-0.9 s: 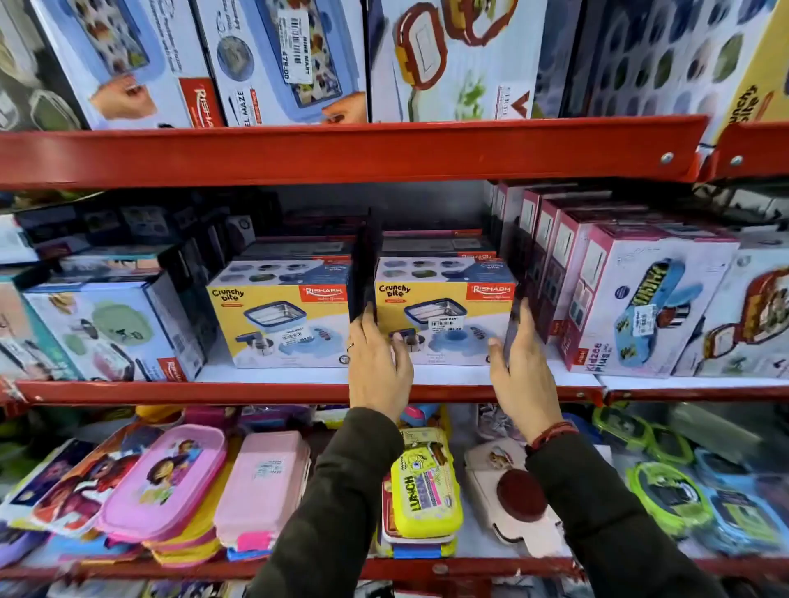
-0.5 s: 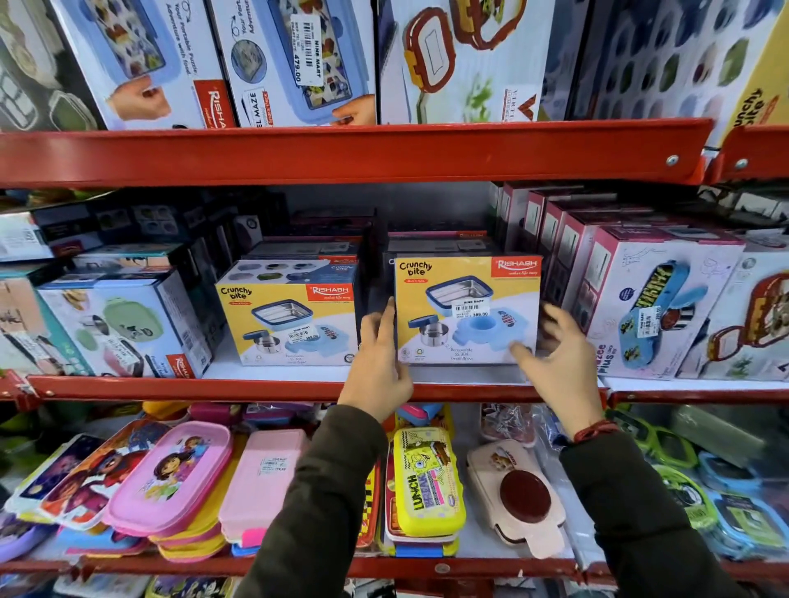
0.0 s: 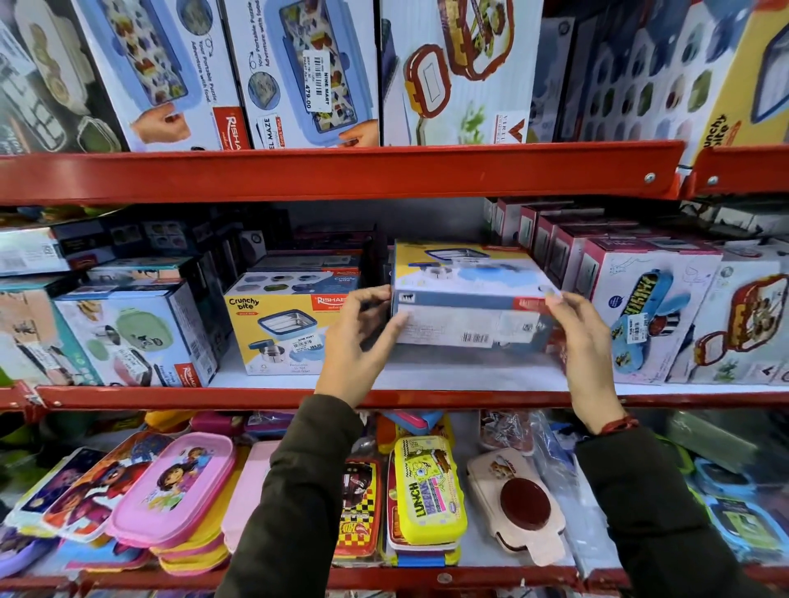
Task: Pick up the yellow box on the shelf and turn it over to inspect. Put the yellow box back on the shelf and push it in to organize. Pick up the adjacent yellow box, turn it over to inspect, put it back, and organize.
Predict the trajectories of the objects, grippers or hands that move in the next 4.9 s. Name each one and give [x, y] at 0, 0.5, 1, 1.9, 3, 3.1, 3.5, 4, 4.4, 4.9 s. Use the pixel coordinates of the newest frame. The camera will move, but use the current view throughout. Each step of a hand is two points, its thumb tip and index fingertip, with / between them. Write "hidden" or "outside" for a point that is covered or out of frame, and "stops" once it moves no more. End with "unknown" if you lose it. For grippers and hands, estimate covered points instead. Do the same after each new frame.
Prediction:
yellow and navy Crunchy Bite box: [471, 298] [467, 297] [458, 313] [447, 321] stops
yellow and navy Crunchy Bite box: [293, 323] [293, 323] [293, 323] [293, 323] [288, 317] [280, 306] [276, 325] [281, 323] [290, 320] [292, 326]
left hand: [403, 320]/[391, 300] [397, 316]/[381, 265] [394, 328]/[380, 283] [334, 324]/[323, 294] [213, 340]/[210, 307] [207, 333]/[202, 298] [197, 345]/[195, 306] [223, 333]/[203, 292] [232, 329]/[216, 294] [199, 307]/[232, 306]
right hand: [546, 301]/[544, 296] [529, 320]/[546, 285] [516, 328]/[528, 306] [455, 335]/[459, 311] [348, 359]/[354, 333] [342, 348]/[350, 329] [327, 343]/[347, 308] [329, 342]/[344, 297] [333, 330]/[350, 298] [348, 332]/[363, 313]

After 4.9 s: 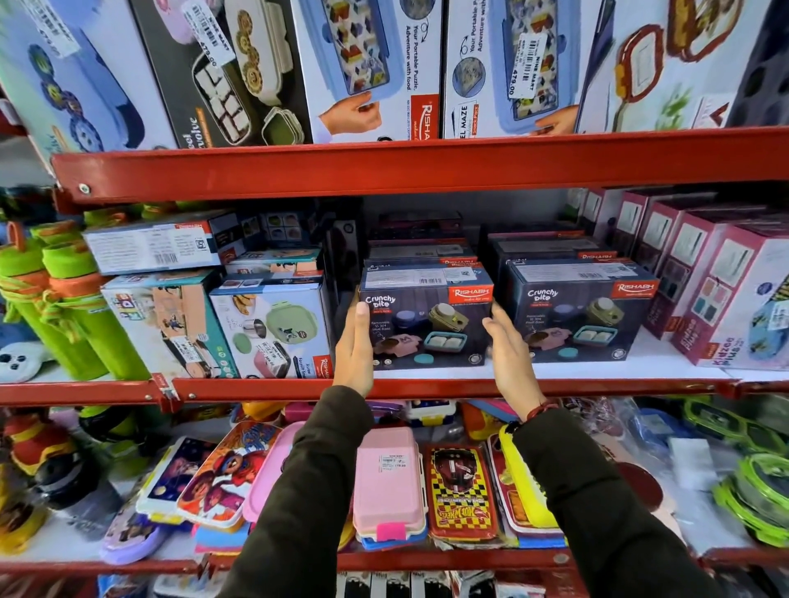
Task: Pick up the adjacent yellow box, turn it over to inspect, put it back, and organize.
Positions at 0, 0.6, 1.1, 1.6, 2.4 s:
yellow and navy Crunchy Bite box: [578, 311] [578, 311] [578, 311] [578, 311] [598, 327]
left hand: [366, 301]/[365, 298] [347, 321]/[353, 300] [389, 352]/[375, 324] [551, 314]/[515, 297] [561, 320]/[529, 305]
right hand: [487, 323]/[491, 303] [502, 337]/[492, 320] [560, 344]/[552, 318] [678, 311]/[670, 297] [707, 313]/[665, 318]

